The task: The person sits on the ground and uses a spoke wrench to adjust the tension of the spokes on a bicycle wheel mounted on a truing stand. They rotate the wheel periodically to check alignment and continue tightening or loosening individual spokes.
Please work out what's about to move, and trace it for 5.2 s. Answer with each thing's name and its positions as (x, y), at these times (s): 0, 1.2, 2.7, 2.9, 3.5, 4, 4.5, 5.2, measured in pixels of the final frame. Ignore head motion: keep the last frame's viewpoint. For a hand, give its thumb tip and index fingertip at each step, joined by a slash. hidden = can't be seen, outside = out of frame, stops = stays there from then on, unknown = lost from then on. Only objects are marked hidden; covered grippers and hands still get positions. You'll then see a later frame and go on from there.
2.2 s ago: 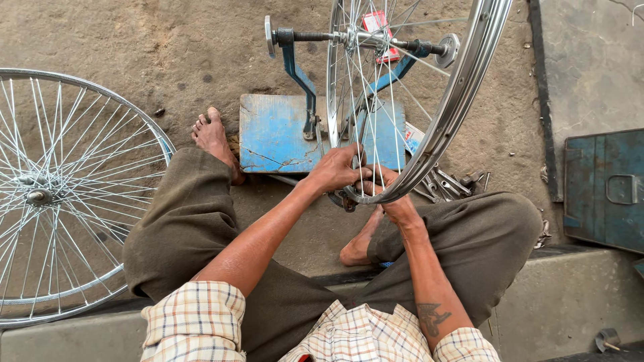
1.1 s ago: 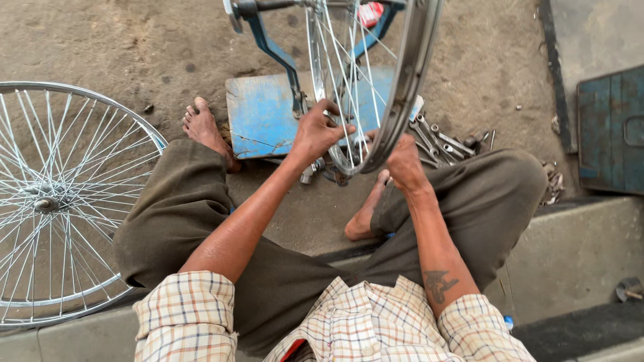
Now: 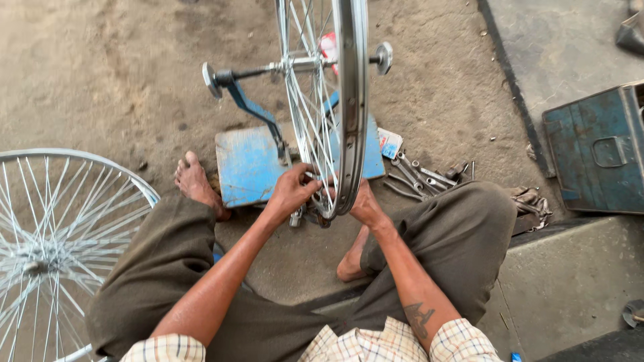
small metal spoke wrench: (312, 177) (325, 184) (338, 192) (337, 191) (329, 186) (321, 177) (324, 175) (327, 171)
left hand: (320, 180)/(315, 168) (329, 188)/(319, 179) (332, 198)/(345, 181) (340, 203)/(340, 185) (338, 203)/(331, 177) (334, 189)/(326, 178) (328, 175)/(322, 175) (332, 176)/(321, 151)
right hand: (327, 190)/(329, 182) (330, 191)/(331, 179) (370, 175)/(363, 164) (352, 184)/(350, 172) (332, 191)/(331, 178) (334, 193)/(331, 178) (338, 194)/(335, 188) (336, 187)/(334, 172)

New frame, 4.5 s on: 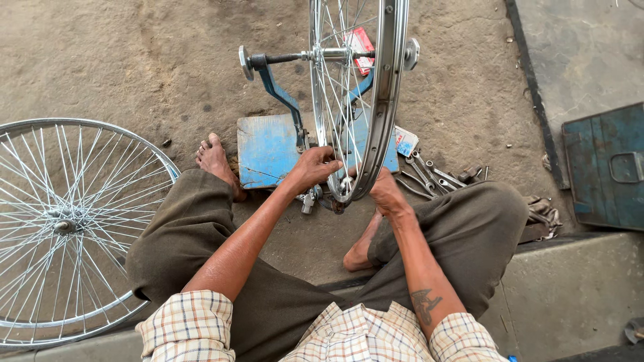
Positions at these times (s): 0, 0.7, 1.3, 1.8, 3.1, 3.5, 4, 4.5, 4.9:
small metal spoke wrench: (337, 163) (340, 160) (334, 169) (341, 173) (346, 173) (348, 176) (348, 175) (350, 168) (357, 184)
left hand: (341, 164)/(335, 164) (346, 163)/(336, 141) (329, 153)/(339, 147) (338, 169)/(344, 161) (349, 180)/(352, 164) (353, 186)/(344, 183) (352, 177)/(346, 176) (358, 179)/(350, 162) (362, 176)/(364, 160)
right hand: (349, 182)/(347, 176) (349, 175)/(348, 161) (349, 176)/(349, 162) (340, 179)/(339, 173) (358, 172)/(358, 163) (364, 168)/(364, 159) (352, 180)/(353, 167) (350, 184)/(349, 173) (385, 170)/(382, 169)

